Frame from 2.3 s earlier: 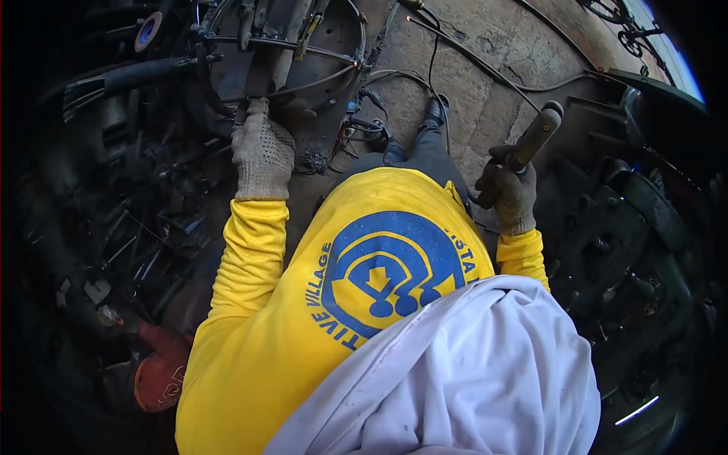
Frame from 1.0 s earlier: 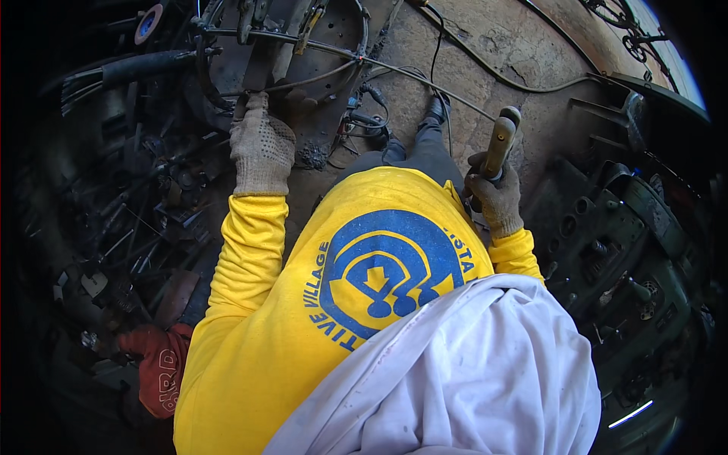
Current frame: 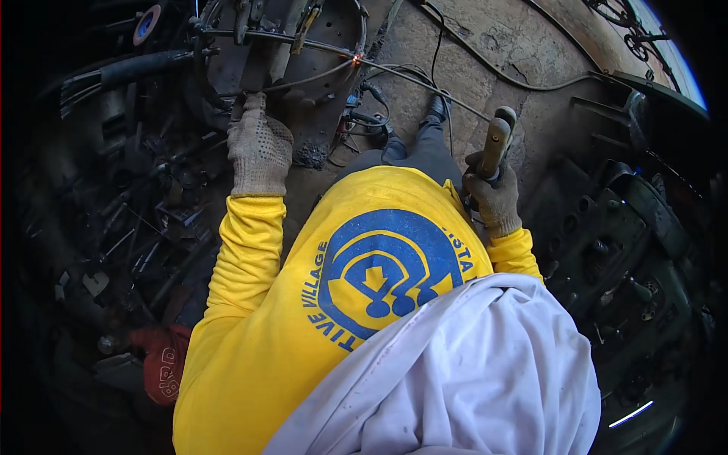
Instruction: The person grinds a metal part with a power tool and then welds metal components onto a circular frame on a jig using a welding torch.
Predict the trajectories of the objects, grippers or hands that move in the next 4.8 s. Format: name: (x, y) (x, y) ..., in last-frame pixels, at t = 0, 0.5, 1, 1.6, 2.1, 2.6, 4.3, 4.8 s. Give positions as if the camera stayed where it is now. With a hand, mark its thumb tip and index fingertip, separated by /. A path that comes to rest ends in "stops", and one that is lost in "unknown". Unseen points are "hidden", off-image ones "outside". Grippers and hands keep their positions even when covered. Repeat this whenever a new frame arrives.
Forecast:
welding electrode holder with rod: (495, 148) (486, 166) (504, 149) (492, 151) (493, 150) (503, 148) (497, 146) (522, 143)
left hand: (254, 95)/(273, 89) (253, 97)/(274, 88) (269, 120)/(254, 94) (255, 96)/(271, 86) (251, 96)/(266, 83) (273, 119)/(257, 93) (273, 115)/(260, 90) (275, 107)/(266, 90)
right hand: (466, 180)/(470, 161) (469, 176)/(476, 155) (474, 176)/(476, 158) (466, 179)/(472, 158) (468, 179)/(471, 158) (472, 176)/(475, 156) (469, 173)/(472, 155) (484, 170)/(489, 152)

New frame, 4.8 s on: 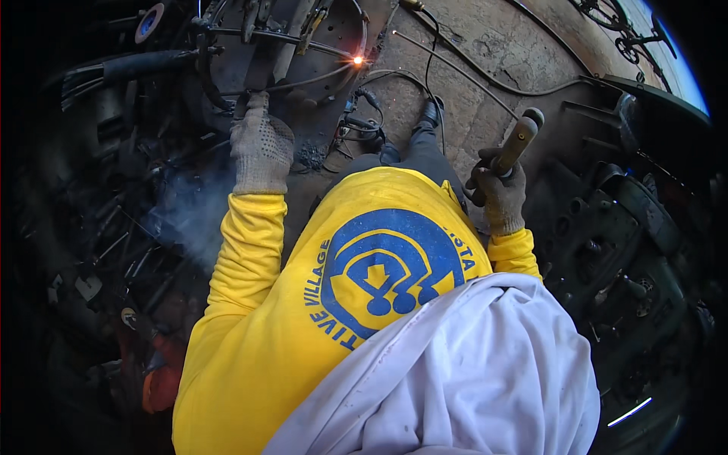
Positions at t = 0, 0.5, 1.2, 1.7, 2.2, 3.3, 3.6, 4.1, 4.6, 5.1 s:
welding electrode holder with rod: (515, 144) (525, 146) (529, 123) (474, 67) (461, 60) (459, 54) (455, 54) (472, 54) (436, 85) (408, 117)
left hand: (275, 109)/(266, 93) (281, 108)/(269, 91) (297, 77)/(302, 70) (294, 67)/(312, 63) (277, 73)/(297, 66) (286, 71)/(305, 63) (291, 70)/(304, 63) (304, 68)/(318, 65) (307, 72)/(311, 65) (341, 78)/(320, 62)
right hand: (479, 171)/(483, 154) (485, 174)/(490, 155) (478, 167)/(481, 129) (442, 122)/(446, 83) (431, 125)/(435, 83) (441, 110)/(430, 76) (443, 114)/(422, 74) (463, 126)/(430, 66) (422, 113)/(399, 76) (400, 128)/(380, 98)

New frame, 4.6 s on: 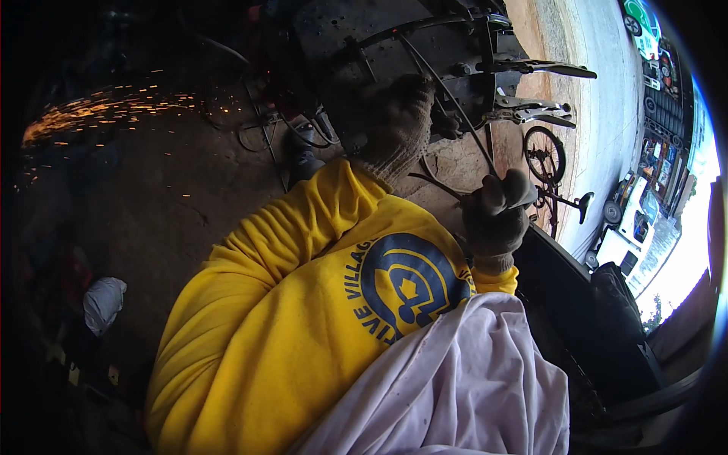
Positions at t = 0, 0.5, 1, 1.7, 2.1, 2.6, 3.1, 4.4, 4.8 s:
welding electrode holder with rod: (500, 197) (487, 206) (491, 199) (502, 252) (479, 249) (487, 232) (492, 224) (516, 223) (501, 238)
left hand: (425, 97)/(423, 92) (420, 116)/(412, 86) (415, 123)/(409, 88) (418, 138)/(419, 136) (410, 159)/(412, 142) (432, 140)/(419, 129) (434, 133)/(430, 127) (433, 159)/(422, 149) (439, 161)/(435, 154)
right hand: (471, 198)/(486, 174) (469, 203)/(483, 184) (474, 208)/(488, 192) (458, 257)/(478, 234) (446, 260)/(453, 236) (457, 242)/(458, 218) (467, 234)/(466, 209) (469, 244)/(474, 221) (461, 251)/(484, 223)

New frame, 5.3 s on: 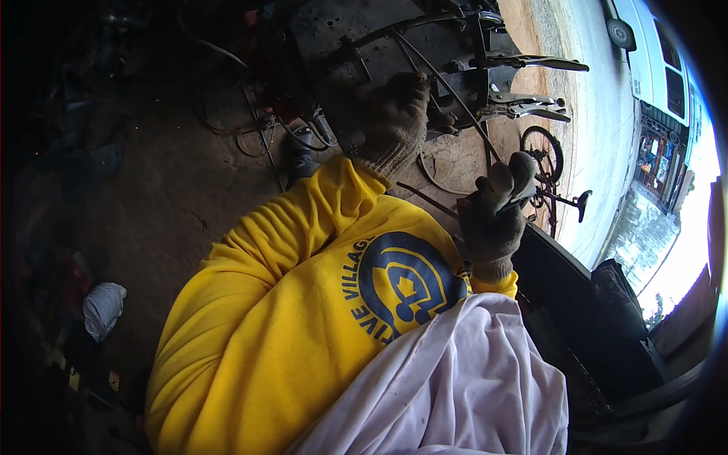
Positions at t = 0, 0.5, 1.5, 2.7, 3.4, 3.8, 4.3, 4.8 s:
welding electrode holder with rod: (502, 185) (522, 171) (505, 185) (503, 185) (507, 202) (521, 233) (498, 233) (460, 247)
left hand: (418, 92)/(413, 94) (420, 101)/(407, 85) (423, 90)/(419, 88) (422, 97)/(420, 94) (409, 101)/(411, 108) (392, 82)/(405, 94) (321, 179)/(317, 178) (266, 82)/(268, 90)
right hand: (463, 213)/(468, 169) (473, 213)/(482, 180) (466, 216)/(479, 172) (470, 202)/(485, 174) (456, 223)/(468, 203) (474, 229)/(486, 208) (466, 229)/(469, 216) (437, 242)/(435, 234)

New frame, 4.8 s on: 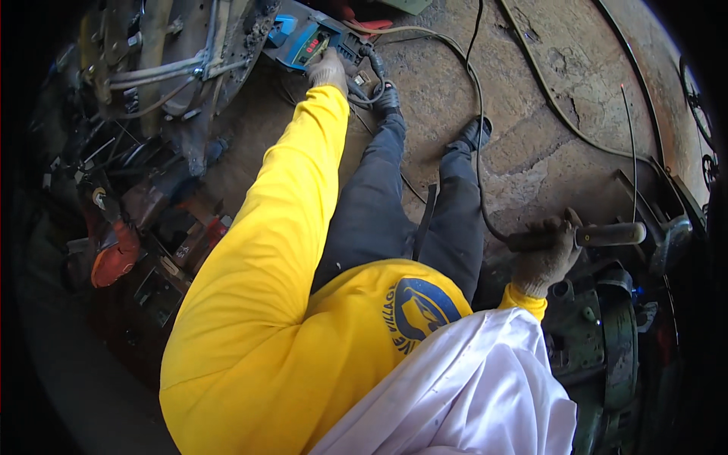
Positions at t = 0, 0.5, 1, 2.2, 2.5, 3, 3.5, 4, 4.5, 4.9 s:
welding electrode holder with rod: (601, 235) (609, 222) (607, 216) (608, 218) (629, 239) (629, 444) (119, 322) (196, 142) (129, 159) (120, 178)
left hand: (331, 47)/(342, 52) (324, 37)/(336, 34) (330, 36)/(342, 34) (341, 40)/(353, 45) (393, 138)/(391, 134) (159, 84)/(177, 67) (173, 43)/(192, 31) (238, 45)/(248, 14) (239, 45)/(259, 13) (198, 61)/(173, 57)
right hand: (569, 225)/(571, 209) (572, 217)/(577, 203) (571, 212)/(576, 198) (571, 215)/(576, 201) (581, 234)/(591, 211) (469, 328)/(584, 240) (226, 256)/(219, 163) (278, 207)/(219, 141) (218, 176)/(154, 153) (198, 191)/(142, 158)

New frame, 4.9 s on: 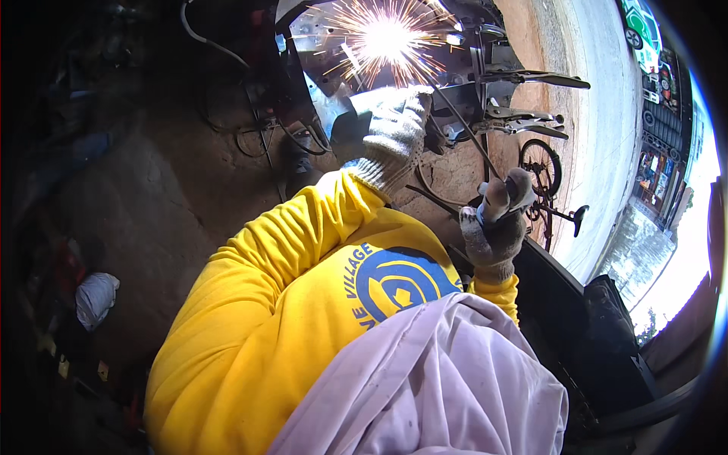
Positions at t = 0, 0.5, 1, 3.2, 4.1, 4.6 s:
welding electrode holder with rod: (499, 199) (523, 200) (513, 198) (508, 206) (518, 207) (510, 202)
left hand: (398, 105)/(405, 92) (381, 97)/(396, 82) (409, 117)/(404, 95) (413, 115)/(412, 93) (397, 104)/(426, 88) (415, 122)/(429, 93)
right hand: (464, 207)/(475, 186) (476, 209)/(487, 185) (474, 209)/(487, 187) (467, 216)/(485, 199) (473, 217)/(487, 197) (469, 216)/(478, 188)

